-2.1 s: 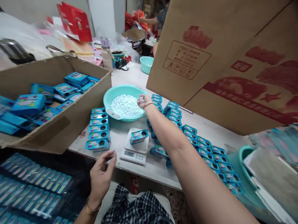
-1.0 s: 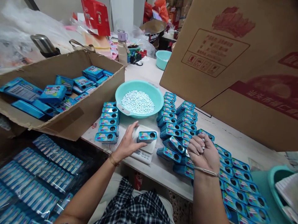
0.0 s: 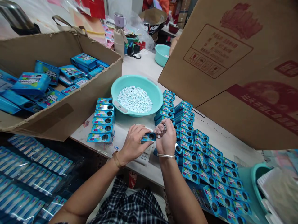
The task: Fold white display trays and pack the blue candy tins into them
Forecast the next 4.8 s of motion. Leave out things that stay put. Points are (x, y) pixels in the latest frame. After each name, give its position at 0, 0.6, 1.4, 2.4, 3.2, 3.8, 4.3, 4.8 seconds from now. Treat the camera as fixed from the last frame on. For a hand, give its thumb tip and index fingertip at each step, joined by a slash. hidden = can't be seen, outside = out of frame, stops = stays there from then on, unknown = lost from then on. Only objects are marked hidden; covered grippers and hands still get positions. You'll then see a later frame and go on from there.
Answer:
blue candy tin: (148, 138) (145, 138) (146, 138) (146, 137) (146, 137) (146, 137) (150, 149) (179, 188)
handful of white candies: (162, 129) (191, 134) (169, 130) (202, 145) (201, 146) (209, 151) (263, 194) outside
left hand: (152, 142)/(153, 132) (102, 157)/(98, 150) (143, 144)/(140, 129) (134, 153)/(133, 151) (109, 161)/(110, 155) (150, 109)/(146, 97) (152, 151)/(154, 144) (172, 186)/(187, 184)
right hand: (169, 117)/(164, 123) (194, 125)/(194, 131) (179, 118)/(173, 126) (206, 137)/(209, 143) (202, 141)/(205, 142) (215, 147)/(216, 148) (273, 190)/(274, 194) outside

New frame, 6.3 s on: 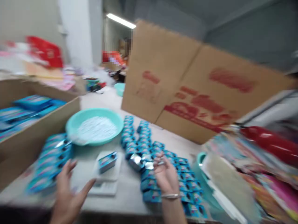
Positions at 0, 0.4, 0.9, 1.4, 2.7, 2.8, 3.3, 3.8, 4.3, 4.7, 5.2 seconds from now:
blue candy tin: (108, 162) (108, 162) (108, 162) (110, 160) (106, 163) (106, 163) (108, 161) (114, 160) (111, 161) stops
handful of white candies: (161, 162) (149, 158) (136, 154) (113, 152) hidden hidden hidden hidden hidden hidden hidden
handful of white candies: hidden hidden hidden hidden hidden (104, 126) (116, 121) (125, 129) (128, 136) (123, 146) (120, 147)
left hand: (89, 181)/(64, 165) (53, 209)/(24, 197) (81, 190)/(66, 173) (114, 161)/(110, 153) (60, 214)/(55, 201) (63, 204)/(61, 190) (103, 159)/(105, 158) (115, 154)/(116, 154) (113, 155)/(113, 157) (116, 162)/(114, 150) (115, 161)/(115, 153)
right hand: (161, 156)/(163, 154) (151, 153)/(151, 150) (139, 147)/(138, 147) (120, 141)/(119, 143) (95, 130)/(96, 131) (100, 123)/(100, 123) (114, 116)/(113, 116) (125, 122)/(126, 123) (126, 128)/(128, 129) (123, 136)/(123, 138) (121, 137)/(121, 139)

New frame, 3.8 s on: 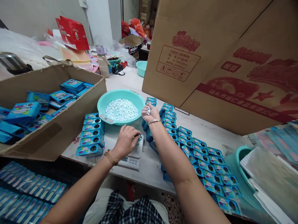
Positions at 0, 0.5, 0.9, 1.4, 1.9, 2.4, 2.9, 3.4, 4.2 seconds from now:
blue candy tin: (137, 139) (135, 140) (134, 139) (134, 138) (132, 140) (132, 140) (132, 140) (131, 140) (138, 145)
handful of white candies: (148, 111) (152, 118) (146, 128) (144, 129) (148, 129) (158, 130) (146, 117) hidden hidden
left hand: (138, 135)/(140, 135) (137, 136)/(136, 137) (139, 142)/(137, 131) (139, 141)/(138, 134) (118, 144)/(114, 133) (96, 177)/(94, 170) (107, 167)/(105, 159) (125, 152)/(117, 140) (136, 150)/(144, 139)
right hand: (148, 103)/(149, 104) (149, 110)/(151, 111) (146, 118)/(146, 120) (144, 119)/(144, 121) (148, 118)/(150, 122) (157, 121)/(160, 123) (142, 104)/(142, 108) (133, 122)/(132, 123) (149, 136)/(149, 137)

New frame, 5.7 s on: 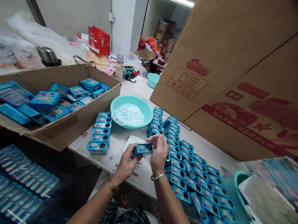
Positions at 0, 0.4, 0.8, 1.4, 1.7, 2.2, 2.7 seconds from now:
blue candy tin: (142, 149) (140, 148) (140, 147) (138, 145) stops
left hand: (142, 154)/(142, 145) (140, 152)/(140, 142) (138, 150)/(138, 141) (134, 150)/(132, 138) (118, 159)/(113, 147) (103, 171)/(96, 160) (130, 157)/(124, 141)
right hand: (162, 136)/(153, 139) (152, 138)/(145, 141) (166, 136)/(161, 138) (153, 143)/(146, 144) (166, 143)/(159, 144) (165, 141)/(164, 139) (159, 107)/(156, 105)

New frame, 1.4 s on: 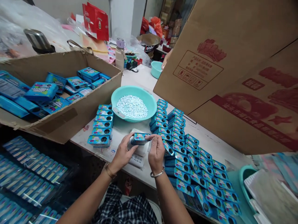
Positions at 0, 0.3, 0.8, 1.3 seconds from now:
left hand: (136, 144)/(134, 132) (120, 153)/(114, 142) (104, 165)/(97, 154) (132, 151)/(125, 135)
right hand: (157, 138)/(149, 138) (172, 138)/(163, 139) (169, 135)/(168, 133) (164, 98)/(160, 96)

